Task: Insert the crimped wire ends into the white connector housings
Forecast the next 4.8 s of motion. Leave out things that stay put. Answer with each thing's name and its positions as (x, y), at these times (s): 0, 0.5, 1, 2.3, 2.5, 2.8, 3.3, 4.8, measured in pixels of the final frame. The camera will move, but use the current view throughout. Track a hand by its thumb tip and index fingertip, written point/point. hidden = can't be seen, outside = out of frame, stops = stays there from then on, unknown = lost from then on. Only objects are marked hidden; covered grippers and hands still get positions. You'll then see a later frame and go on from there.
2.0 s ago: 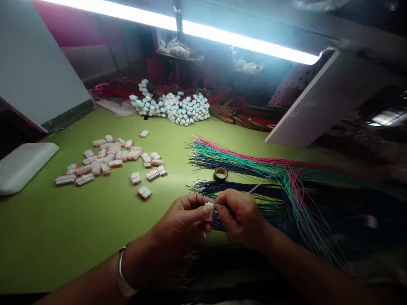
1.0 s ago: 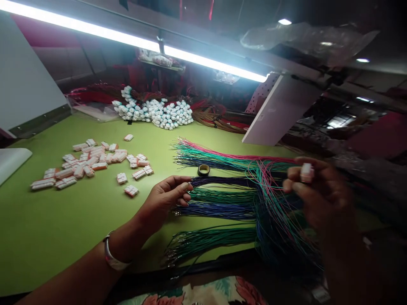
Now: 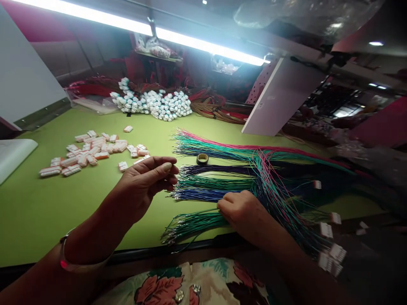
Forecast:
white and orange connector housing: (131, 178) (131, 178) (131, 178) (174, 215) (176, 216) (177, 217) (179, 220) (172, 218)
green crimped wire: hidden hidden (199, 231) (183, 215) (182, 217) (182, 221) (183, 224) (193, 207)
left hand: (173, 167)/(174, 163) (154, 193)/(157, 187) (138, 197)/(141, 192) (171, 211)/(177, 205) (172, 213)/(179, 203) (173, 214)/(179, 206) (175, 219)/(177, 214) (171, 214)/(172, 211)
right hand: (225, 207)/(227, 215) (217, 204)/(217, 210) (208, 240)/(202, 233) (187, 215)/(189, 223) (188, 220)/(188, 227) (187, 224)/(188, 231) (188, 229)/(187, 237) (199, 209)/(197, 209)

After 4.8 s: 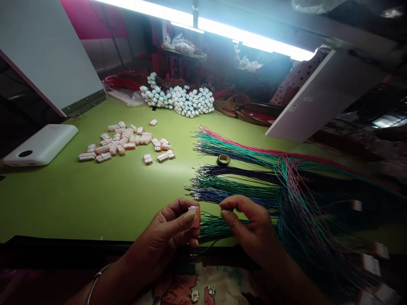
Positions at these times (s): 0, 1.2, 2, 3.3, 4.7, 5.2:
white and orange connector housing: (195, 217) (197, 220) (200, 224) (205, 223) (201, 216) (205, 216)
green crimped wire: (219, 210) (218, 213) (210, 227) (212, 224) (209, 223) hidden
blue crimped wire: hidden hidden hidden hidden (232, 182) (219, 207)
left hand: (197, 215)/(197, 210) (200, 218)/(203, 212) (202, 221)/(203, 216) (211, 220)/(209, 220) (204, 213)/(203, 211) (207, 212)/(209, 211)
right hand: (226, 213)/(223, 213) (225, 215)/(223, 221) (215, 229)/(217, 239) (215, 228)/(216, 239) (235, 184)/(234, 185) (223, 213)/(224, 219)

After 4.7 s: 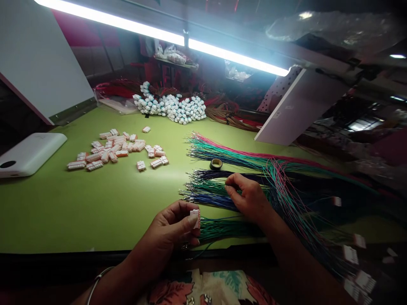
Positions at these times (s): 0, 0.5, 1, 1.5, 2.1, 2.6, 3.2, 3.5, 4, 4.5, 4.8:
white and orange connector housing: (195, 219) (199, 219) (202, 221) (204, 225) (205, 227) (204, 226) (200, 206) (199, 198) (198, 199) (202, 203) (205, 206)
blue crimped wire: (225, 185) (212, 209) (213, 220) (211, 221) (210, 225) (211, 224) (209, 211) hidden hidden hidden hidden
yellow-green crimped wire: hidden hidden hidden hidden hidden hidden hidden (218, 176) (216, 180) (213, 201) (213, 204)
left hand: (199, 216)/(198, 214) (202, 215)/(203, 213) (204, 216)/(205, 214) (207, 221)/(207, 218) (208, 226)/(207, 221) (207, 223)/(207, 221) (203, 204)/(203, 201) (203, 196)/(202, 193) (200, 196)/(201, 193) (204, 201)/(207, 197) (207, 203)/(210, 200)
right hand: (228, 187)/(227, 188) (217, 214)/(218, 220) (218, 223)/(220, 230) (212, 223)/(217, 232) (212, 225)/(215, 236) (212, 226)/(211, 239) (225, 195)/(225, 199) (221, 177)/(222, 182) (220, 181)/(219, 183) (217, 201)/(219, 206) (216, 204)/(219, 210)

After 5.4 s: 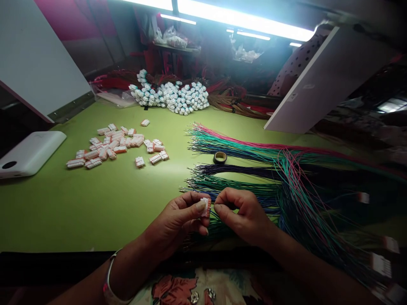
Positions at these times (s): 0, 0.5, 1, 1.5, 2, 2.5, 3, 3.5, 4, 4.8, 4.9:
white and orange connector housing: (205, 208) (207, 208) (208, 211) (207, 211) (209, 212) (209, 211) (212, 191) (203, 190) (203, 190) (211, 196) (212, 196)
yellow-green crimped wire: (214, 206) (215, 206) (216, 205) (217, 209) (217, 209) (217, 207) (221, 190) hidden hidden hidden hidden
dark blue crimped wire: hidden hidden hidden hidden hidden hidden hidden (235, 154) (224, 152) (221, 190) (220, 191)
left hand: (208, 204)/(209, 201) (210, 206)/(211, 203) (212, 207)/(211, 204) (212, 207)/(211, 205) (213, 208)/(213, 206) (213, 207)/(213, 208) (214, 188)/(214, 185) (205, 187)/(206, 185) (206, 187)/(208, 185) (212, 194)/(216, 190) (213, 195)/(217, 191)
right hand: (218, 207)/(220, 214) (217, 206)/(225, 218) (217, 206)/(223, 218) (222, 210)/(224, 218) (220, 210)/(222, 218) (219, 210)/(220, 219) (224, 189)/(226, 198) (238, 155)/(237, 158) (227, 152)/(227, 155) (225, 192)/(223, 198) (225, 194)/(223, 200)

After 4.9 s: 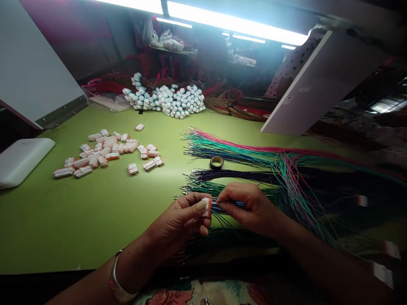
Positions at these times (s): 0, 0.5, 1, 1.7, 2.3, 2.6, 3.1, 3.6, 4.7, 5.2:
teal crimped wire: hidden hidden hidden hidden hidden hidden hidden hidden (233, 143) (209, 173)
right hand: (222, 204)/(219, 210) (223, 204)/(224, 213) (219, 205)/(225, 215) (219, 203)/(220, 211) (219, 200)/(220, 209) (218, 201)/(220, 209) (218, 202)/(220, 209) (218, 202)/(220, 210) (235, 141)/(234, 145) (214, 177)/(211, 181)

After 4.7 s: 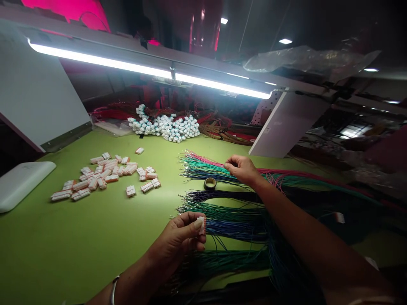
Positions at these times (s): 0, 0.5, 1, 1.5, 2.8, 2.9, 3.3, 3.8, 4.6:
white and orange connector housing: (201, 225) (202, 225) (205, 227) (206, 228) (208, 234) (208, 234) (207, 234) (206, 233) (200, 222)
teal crimped wire: (225, 166) (204, 194) (218, 219) (218, 220) (215, 229) (214, 229) (214, 228) (214, 226) (218, 210)
left hand: (205, 220)/(205, 220) (205, 220)/(207, 220) (207, 223)/(210, 219) (208, 224)/(211, 222) (211, 230)/(213, 231) (212, 229)/(213, 230) (210, 229)/(212, 230) (210, 227)/(212, 227) (204, 217)/(205, 215)
right hand: (226, 164)/(226, 168) (209, 198)/(206, 201) (221, 219)/(222, 224) (222, 221)/(223, 227) (221, 230)/(220, 236) (220, 231)/(219, 236) (218, 231)/(219, 236) (217, 227)/(219, 234) (222, 210)/(222, 211)

